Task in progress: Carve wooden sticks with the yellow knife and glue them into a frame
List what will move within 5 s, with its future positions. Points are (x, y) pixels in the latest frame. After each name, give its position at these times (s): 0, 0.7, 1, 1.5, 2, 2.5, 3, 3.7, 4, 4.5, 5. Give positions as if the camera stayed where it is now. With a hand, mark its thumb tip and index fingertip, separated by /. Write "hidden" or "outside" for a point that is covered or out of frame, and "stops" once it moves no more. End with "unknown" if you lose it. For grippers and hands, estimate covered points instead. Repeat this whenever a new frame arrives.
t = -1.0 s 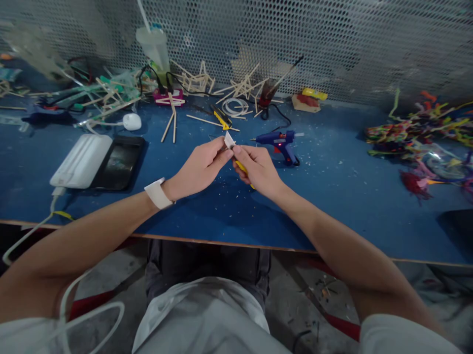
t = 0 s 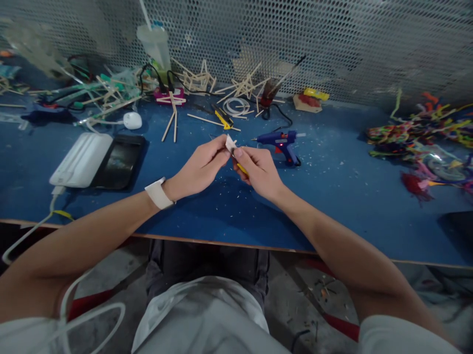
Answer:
left hand: (235, 147)/(225, 160) (242, 156)/(231, 163) (241, 153)/(232, 161) (241, 149)/(228, 160) (233, 153)/(226, 160) (236, 151)/(226, 161) (239, 149)/(227, 161) (239, 153)/(226, 162) (241, 153)/(228, 163) (242, 149)/(228, 162) (235, 147)/(227, 164)

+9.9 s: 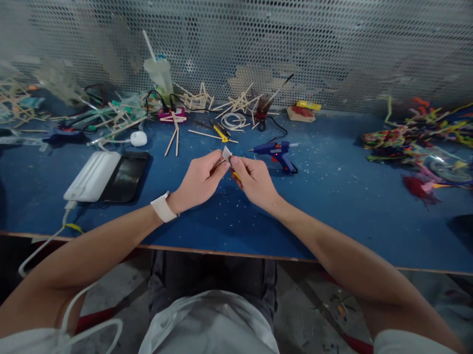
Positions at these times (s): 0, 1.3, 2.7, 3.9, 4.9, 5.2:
yellow utility knife with wide blade: (235, 174) (237, 175) (237, 176) (243, 168) stops
left hand: (234, 159)/(218, 173) (230, 166)/(225, 171) (232, 165)/(225, 171) (226, 168)/(228, 168) stops
right hand: (230, 154)/(237, 181) (232, 155)/(235, 181) (233, 155)/(236, 181) (243, 145)/(240, 173) stops

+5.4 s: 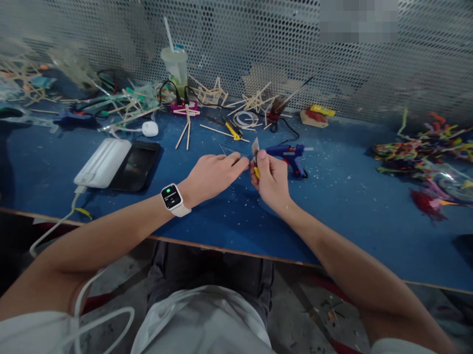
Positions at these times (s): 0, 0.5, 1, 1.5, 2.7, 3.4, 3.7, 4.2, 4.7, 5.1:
yellow utility knife with wide blade: (256, 168) (256, 168) (255, 169) (252, 171) (250, 167) (257, 171) (253, 175) (253, 158) (252, 166) (252, 166)
left hand: (240, 166)/(237, 167) (241, 166)/(238, 167) (233, 159)/(238, 160) (236, 159)/(236, 164) (230, 148)/(241, 140) (231, 134)/(240, 129) (229, 141)/(237, 137) (219, 127)/(227, 135) (229, 140)/(242, 136) (230, 143)/(242, 138)
right hand: (260, 147)/(253, 174) (260, 147)/(252, 174) (258, 147)/(252, 175) (252, 151)/(249, 179) (237, 161)/(246, 175) (237, 171)/(241, 172) (237, 170)/(241, 175) (237, 157)/(242, 160) (234, 164)/(243, 166) (236, 163)/(245, 167)

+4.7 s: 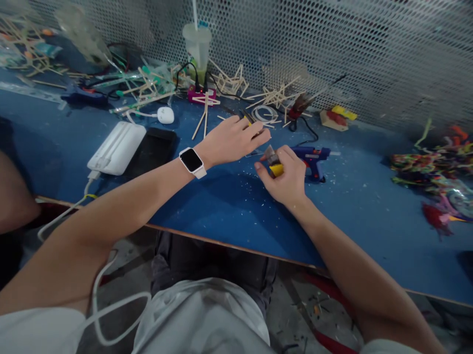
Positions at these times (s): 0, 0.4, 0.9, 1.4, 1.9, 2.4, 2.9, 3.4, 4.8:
left hand: (252, 136)/(265, 132) (253, 139)/(265, 135) (253, 138)/(266, 135) (255, 138)/(266, 135) (255, 139)/(266, 134) (255, 138)/(265, 135) (257, 139)/(264, 136) (259, 145)/(261, 148) (275, 153)/(280, 150)
right hand: (256, 162)/(265, 165) (257, 161)/(267, 166) (258, 162)/(268, 167) (258, 161)/(269, 167) (258, 161)/(270, 167) (266, 156)/(268, 145) (267, 155)/(271, 140) (264, 157)/(272, 140) (267, 157)/(265, 140)

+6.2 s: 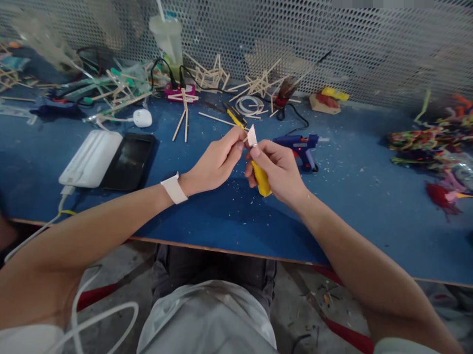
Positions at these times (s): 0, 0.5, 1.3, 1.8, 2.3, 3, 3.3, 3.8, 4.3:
left hand: (245, 141)/(249, 150) (251, 151)/(243, 155) (259, 148)/(240, 157) (243, 146)/(238, 155) (255, 147)/(244, 157) stops
right hand: (247, 148)/(249, 161) (247, 148)/(247, 166) (252, 140)/(251, 163) (248, 146)/(247, 168) (249, 144)/(245, 167) (250, 142)/(246, 167) (248, 143)/(245, 168) (254, 138)/(250, 165) (248, 145)/(245, 169)

